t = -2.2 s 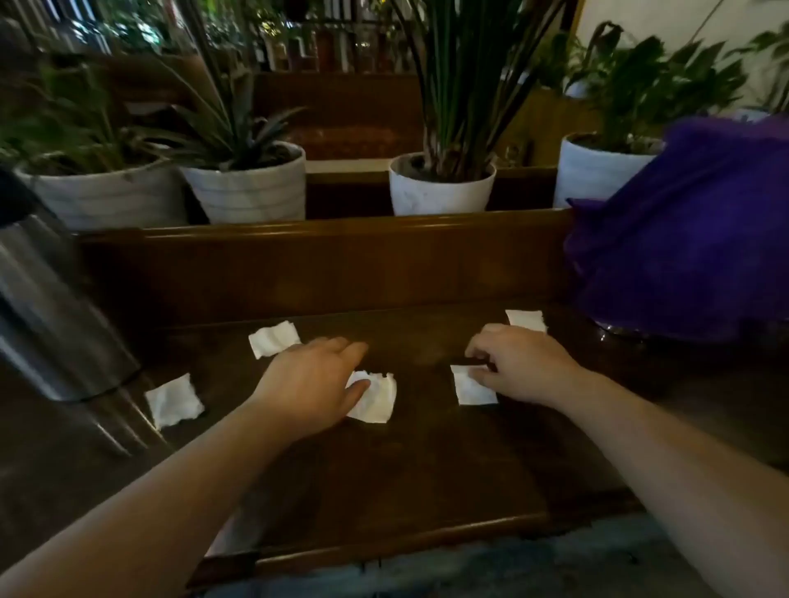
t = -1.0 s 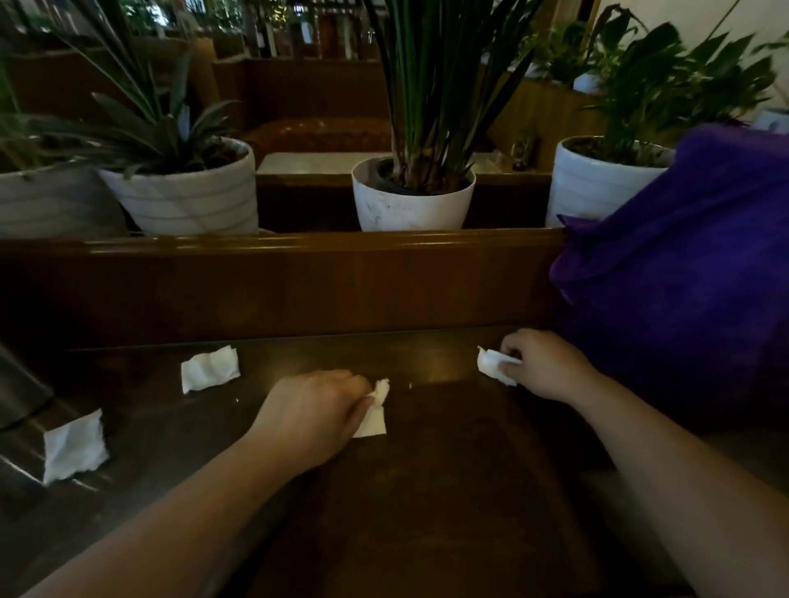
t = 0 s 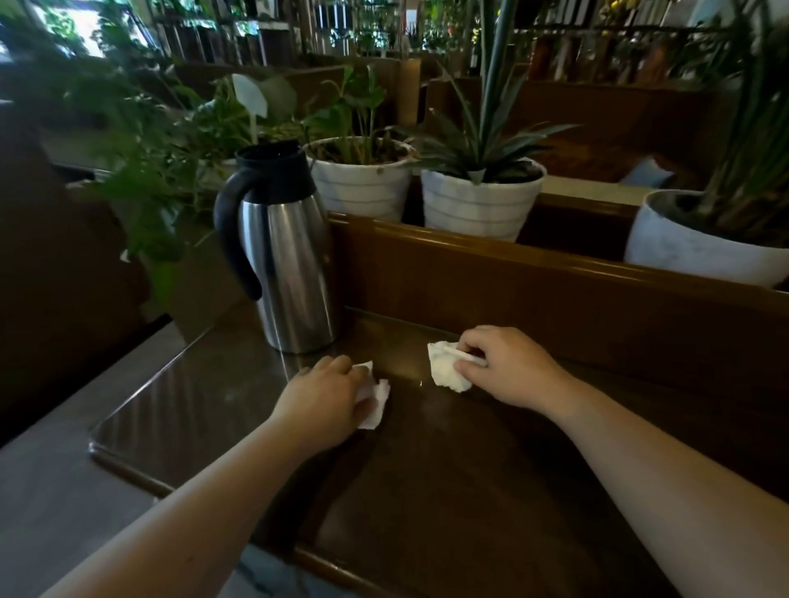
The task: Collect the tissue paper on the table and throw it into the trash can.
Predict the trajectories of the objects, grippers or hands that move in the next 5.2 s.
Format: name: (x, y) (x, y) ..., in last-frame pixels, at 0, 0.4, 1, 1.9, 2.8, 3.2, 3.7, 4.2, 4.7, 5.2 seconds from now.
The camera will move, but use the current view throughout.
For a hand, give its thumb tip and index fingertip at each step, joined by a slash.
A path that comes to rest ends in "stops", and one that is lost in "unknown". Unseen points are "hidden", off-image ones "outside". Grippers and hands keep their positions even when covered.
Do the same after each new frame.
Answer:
white tissue paper: (375, 406) (380, 397) (455, 393) outside hidden outside outside outside outside hidden
white tissue paper: (451, 366) (442, 361) (509, 395) hidden hidden outside outside hidden hidden hidden
left hand: (378, 397)/(375, 368) (382, 381)/(384, 373) (461, 379)/(459, 374) outside unknown
right hand: (453, 359)/(453, 361) (431, 359)/(445, 348) (499, 388)/(505, 387) unknown

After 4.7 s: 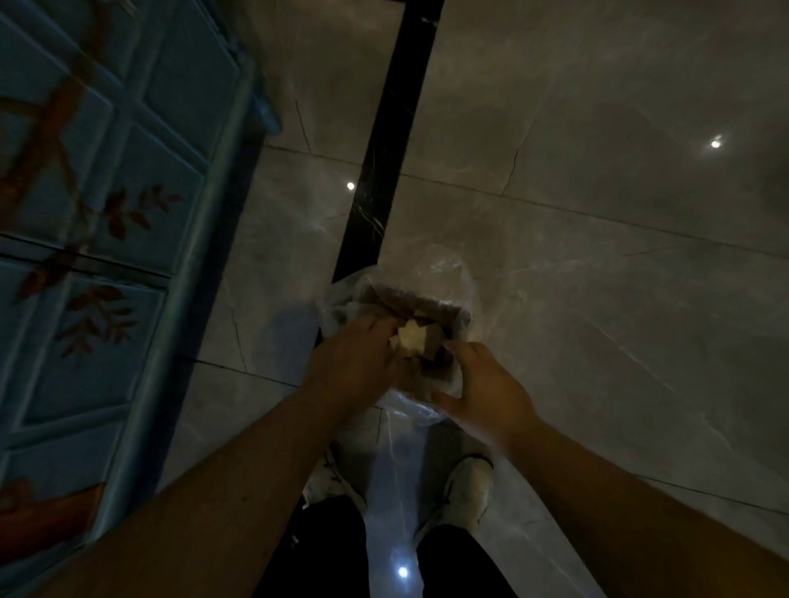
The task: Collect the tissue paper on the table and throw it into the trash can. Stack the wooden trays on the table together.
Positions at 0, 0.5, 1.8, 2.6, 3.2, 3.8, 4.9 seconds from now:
left hand: (411, 348)/(397, 336) (602, 463)/(555, 277) unknown
right hand: (424, 389)/(436, 345) (660, 570)/(696, 337) unknown

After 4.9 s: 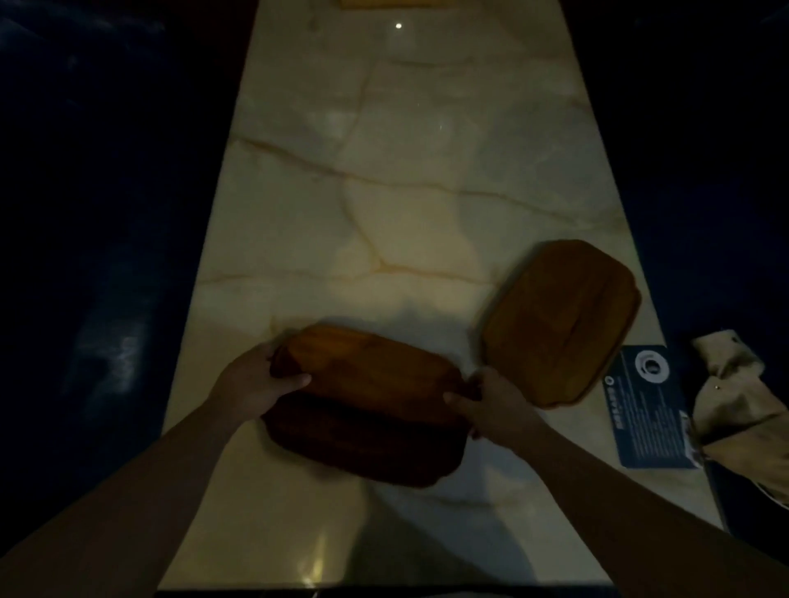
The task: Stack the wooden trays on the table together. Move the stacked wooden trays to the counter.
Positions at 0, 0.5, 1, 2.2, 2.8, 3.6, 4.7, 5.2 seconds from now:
wooden tray with dark stripe: (367, 403) (499, 354) (570, 323) (565, 328) (511, 341) outside hidden hidden
left hand: (318, 379)/(304, 353) (419, 365)/(403, 386) (505, 369)/(502, 374) (504, 364)/(490, 366) (414, 356)/(408, 343) unknown
right hand: (444, 394)/(466, 390) (567, 304)/(571, 291) (610, 255)/(613, 240) (615, 264)/(614, 270) (589, 287)/(588, 300) outside unknown

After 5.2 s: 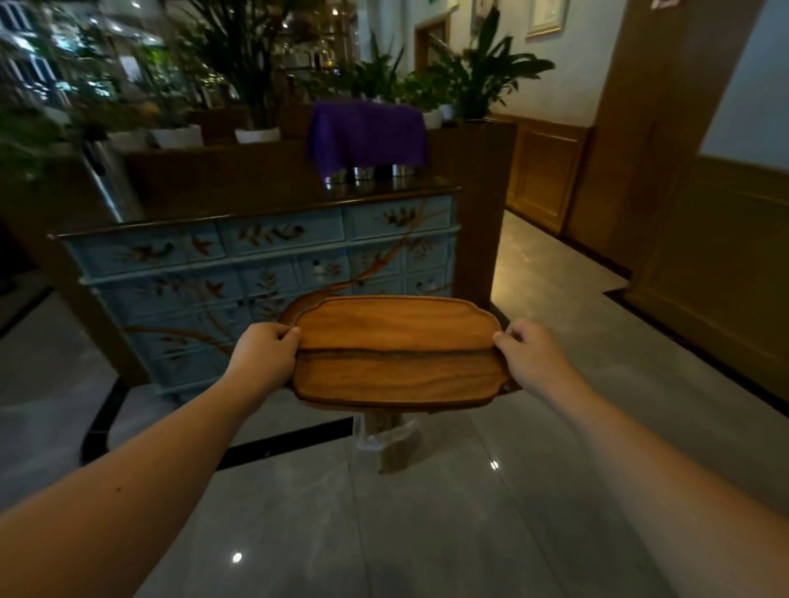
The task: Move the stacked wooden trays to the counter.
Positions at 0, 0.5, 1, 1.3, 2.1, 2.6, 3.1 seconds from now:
wooden tray with dark stripe: (398, 351) (297, 259) (266, 218) (248, 197) (222, 187) (215, 185) (222, 190)
left hand: (298, 324)/(309, 347) (222, 243)/(229, 262) (209, 214)/(216, 224) (197, 198)/(204, 202) (183, 186)/(189, 188) (182, 186)/(185, 189) (186, 191)/(191, 193)
right hand: (493, 329)/(499, 350) (359, 245)/(366, 256) (311, 204)/(320, 211) (288, 185)/(296, 192) (252, 179)/(254, 185) (243, 179)/(247, 183) (250, 185)/(255, 189)

